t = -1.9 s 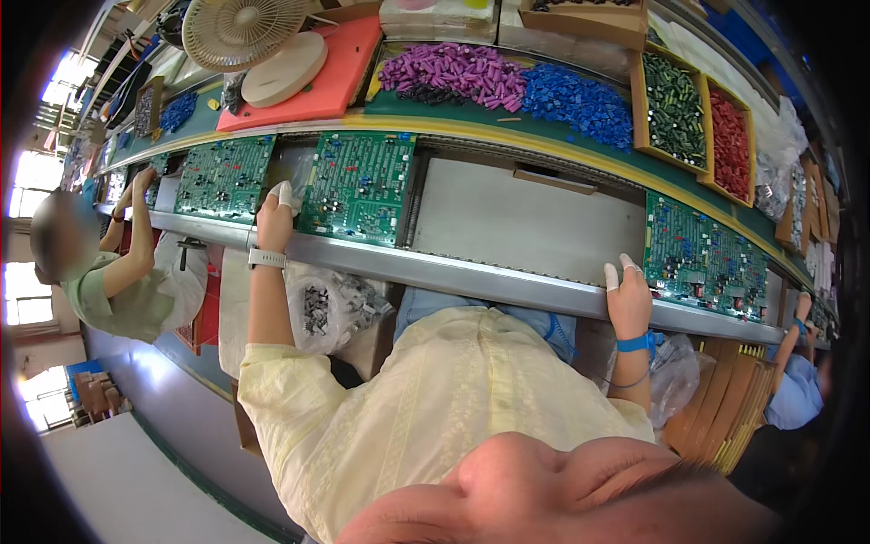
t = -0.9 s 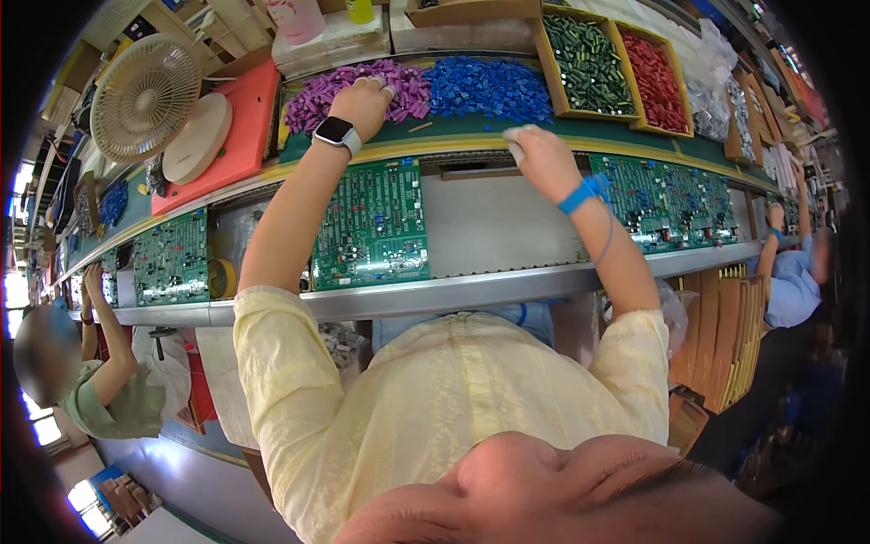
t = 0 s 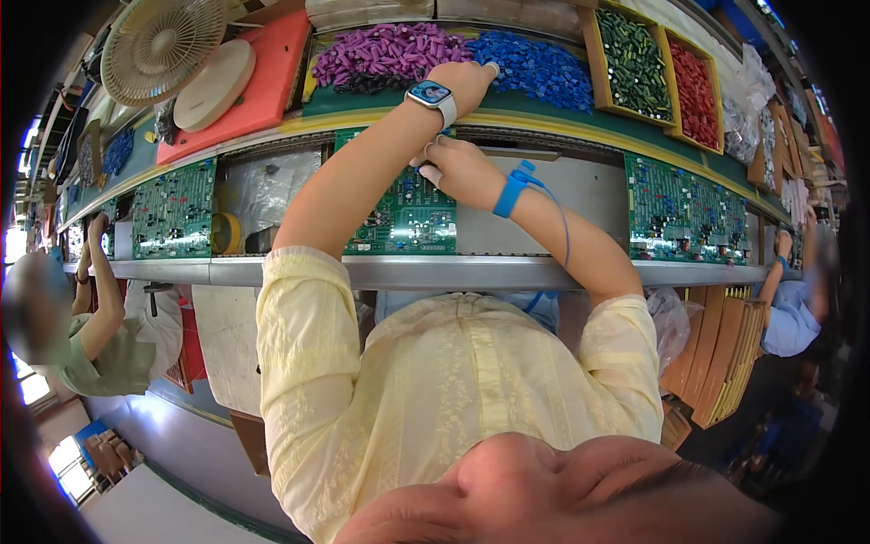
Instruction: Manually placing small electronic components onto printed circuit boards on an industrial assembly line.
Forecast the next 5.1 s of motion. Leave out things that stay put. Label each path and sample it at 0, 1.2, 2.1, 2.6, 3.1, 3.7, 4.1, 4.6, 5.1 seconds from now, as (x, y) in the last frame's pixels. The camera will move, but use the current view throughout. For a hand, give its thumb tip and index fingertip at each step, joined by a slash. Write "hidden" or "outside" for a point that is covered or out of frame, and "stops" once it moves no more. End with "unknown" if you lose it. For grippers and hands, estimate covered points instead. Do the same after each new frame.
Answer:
small blue capacitor: hidden (478, 78) (407, 168) (413, 177) hidden hidden hidden (424, 179) (424, 179)
small blue capacitor: hidden hidden hidden (485, 101) (409, 159) (405, 165) (407, 166) (435, 182) (435, 182)
small black component: hidden hidden hidden hidden hidden (375, 111) (384, 180) (391, 191) (391, 195)
left hand: (474, 82)/(482, 77) (466, 86)/(471, 82) (402, 170)/(405, 166) (404, 179)/(408, 172) (375, 92)/(376, 81) (378, 115)/(379, 105) (378, 184)/(385, 173) (383, 195)/(389, 187) (383, 201)/(391, 194)
right hand: (424, 171)/(419, 165) (494, 93)/(497, 85) (509, 90)/(506, 80) (494, 100)/(488, 92) (422, 157)/(412, 152) (419, 164)/(410, 161) (419, 164)/(409, 158) (691, 105)/(692, 104) (676, 111)/(682, 105)

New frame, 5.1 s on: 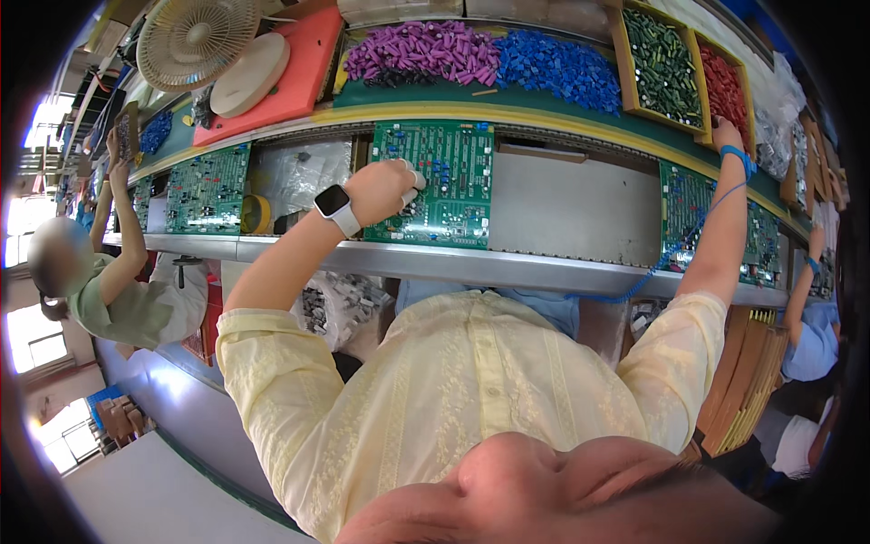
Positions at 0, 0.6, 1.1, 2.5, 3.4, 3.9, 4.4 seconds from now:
red capacitor: hidden hidden (564, 180) (507, 225) stops
purple capacitor: hidden hidden hidden (383, 213) (401, 233) (409, 230) (408, 235)
left hand: (409, 195)/(418, 188) (376, 59)/(363, 49) (381, 58)/(374, 41) (386, 216)/(387, 201) (394, 233)/(400, 223) (400, 235)/(407, 229) (402, 217)/(410, 195)
right hand: (709, 123)/(715, 116) (720, 125)/(728, 122) (571, 185)/(560, 171) (513, 232)/(511, 219) (520, 234)/(518, 211) (663, 103)/(666, 97) (653, 85)/(656, 77)

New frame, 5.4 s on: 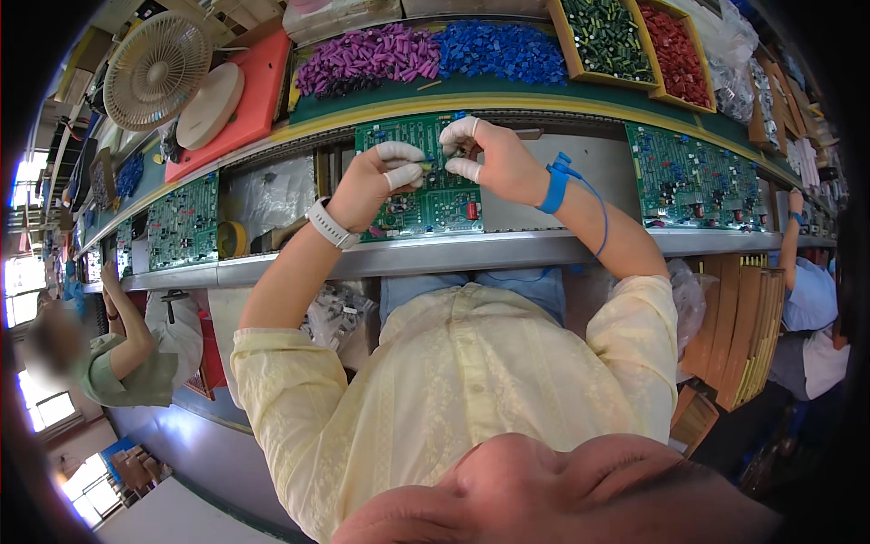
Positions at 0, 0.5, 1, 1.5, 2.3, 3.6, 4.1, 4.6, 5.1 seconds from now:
dark green capacitor: (426, 166) (377, 192) (401, 194) (396, 183) hidden hidden hidden hidden hidden
dark green capacitor: (450, 150) (437, 151) (431, 161) (425, 175) (427, 178) hidden hidden hidden hidden
small gray component: hidden hidden hidden hidden hidden hidden (312, 223) (361, 220) (370, 226)
left hand: (415, 167)/(420, 157) (387, 195)/(388, 184) (396, 197)/(401, 189) (387, 196)/(395, 178) (278, 258)/(274, 247) (278, 328)/(277, 318) (328, 224)/(324, 213) (369, 226)/(366, 215) (373, 232)/(371, 220)
right hand: (452, 167)/(444, 143) (436, 160)/(433, 145) (436, 173)/(428, 156) (432, 181)/(425, 173) (433, 180)/(428, 174) (526, 184)/(518, 160) (657, 235)/(656, 221) (677, 303)/(684, 298) (679, 298)/(690, 293)

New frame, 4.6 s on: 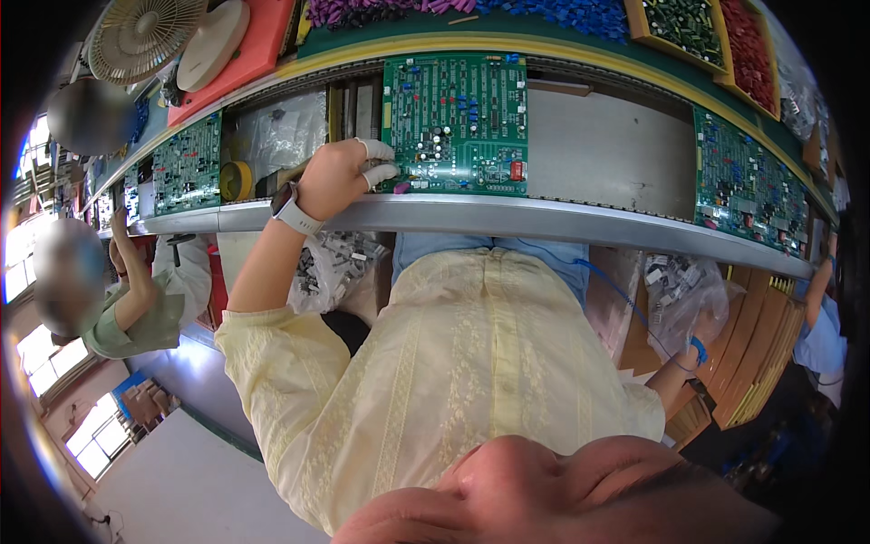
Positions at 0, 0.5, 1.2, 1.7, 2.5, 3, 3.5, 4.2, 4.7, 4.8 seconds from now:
small gray component: (385, 162) (394, 170) (407, 165) hidden hidden hidden hidden hidden hidden hidden
black and silver component: hidden hidden hidden hidden hidden hidden (555, 123) (493, 148) stops
left hand: (394, 170)/(391, 157) (398, 177)/(396, 163) (407, 177)/(407, 158) (443, 82)/(436, 48) (379, 170)/(349, 141) (296, 142)/(277, 118) (355, 144)/(346, 106) (365, 176)/(359, 137) (368, 186)/(364, 145) (369, 187)/(367, 146)
right hand: (705, 303)/(712, 300) (708, 301)/(719, 299) (704, 294)/(712, 287) (671, 157)/(674, 144) (662, 104)/(657, 87) (659, 105)/(648, 82) (573, 129)/(558, 93) (499, 154)/(479, 129) (493, 153)/(472, 128) (491, 156)/(472, 130)

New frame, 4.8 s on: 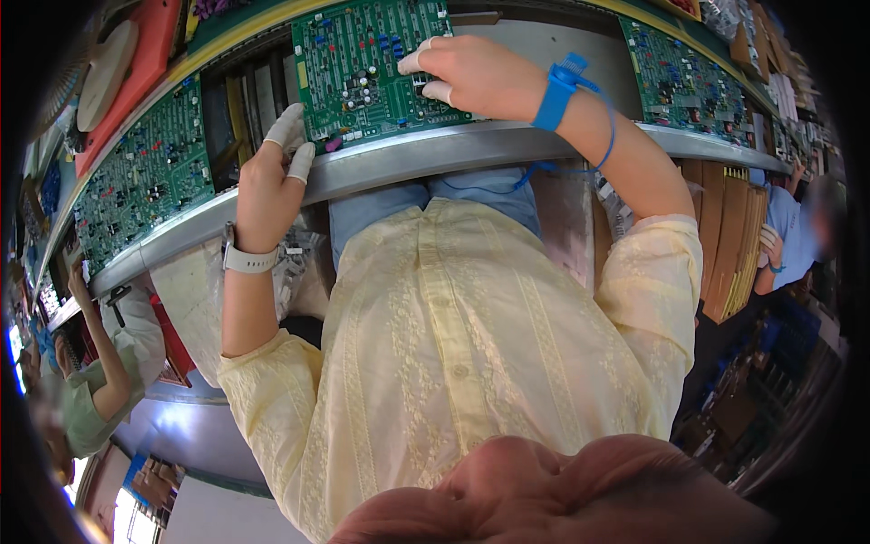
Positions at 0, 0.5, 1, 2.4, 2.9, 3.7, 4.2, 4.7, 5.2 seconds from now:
green circuit board: (377, 71) (380, 70) (443, 58) (589, 52) stops
green circuit board: (166, 152) (166, 152) (175, 164) (309, 87) stops
small black component: hidden hidden hidden hidden outside (264, 88) (284, 103) (294, 104) hidden
left hand: (307, 147)/(299, 106) (313, 125)/(312, 102) (174, 147)/(153, 137) outside outside (257, 92)/(261, 77) (278, 110)/(281, 98) (289, 108)/(293, 100) (318, 19)/(325, 3)
right hand: (428, 88)/(404, 68) (409, 105)/(388, 80) (369, 166)/(355, 131) (513, 114)/(526, 101) outside outside outside outside (435, 84)/(414, 60)

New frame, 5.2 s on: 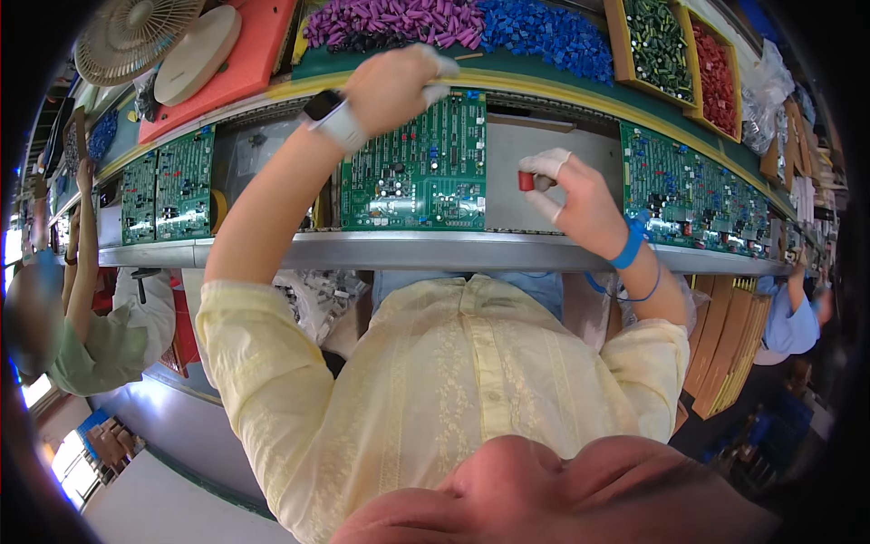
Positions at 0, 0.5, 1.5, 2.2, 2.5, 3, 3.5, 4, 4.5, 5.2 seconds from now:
red capacitor: (526, 181) (486, 200) stops
purple capacitor: hidden hidden hidden (370, 211) (372, 216) (382, 218) (392, 220) stops
small blue capacitor: hidden hidden hidden hidden hidden hidden (534, 82) (464, 135) (463, 134) (462, 144)
small blue capacitor: hidden hidden hidden hidden hidden hidden hidden hidden (453, 81) (448, 134)
left hand: (438, 89)/(446, 73) (462, 40)/(460, 33) (344, 205)/(352, 187) (358, 216)/(363, 206) (356, 222)/(362, 212) (379, 227)/(392, 218) (495, 58)/(492, 53) (493, 52)/(490, 47) (455, 86)/(460, 70) (445, 135)/(447, 126)
right hand: (534, 195)/(524, 170) (491, 204)/(485, 190) (485, 208)/(481, 197) (562, 70)/(568, 48) (549, 58)/(552, 47) (552, 51)/(547, 44) (540, 82)/(531, 72) (477, 141)/(463, 131) (469, 138)/(463, 130) (536, 68)/(542, 62)

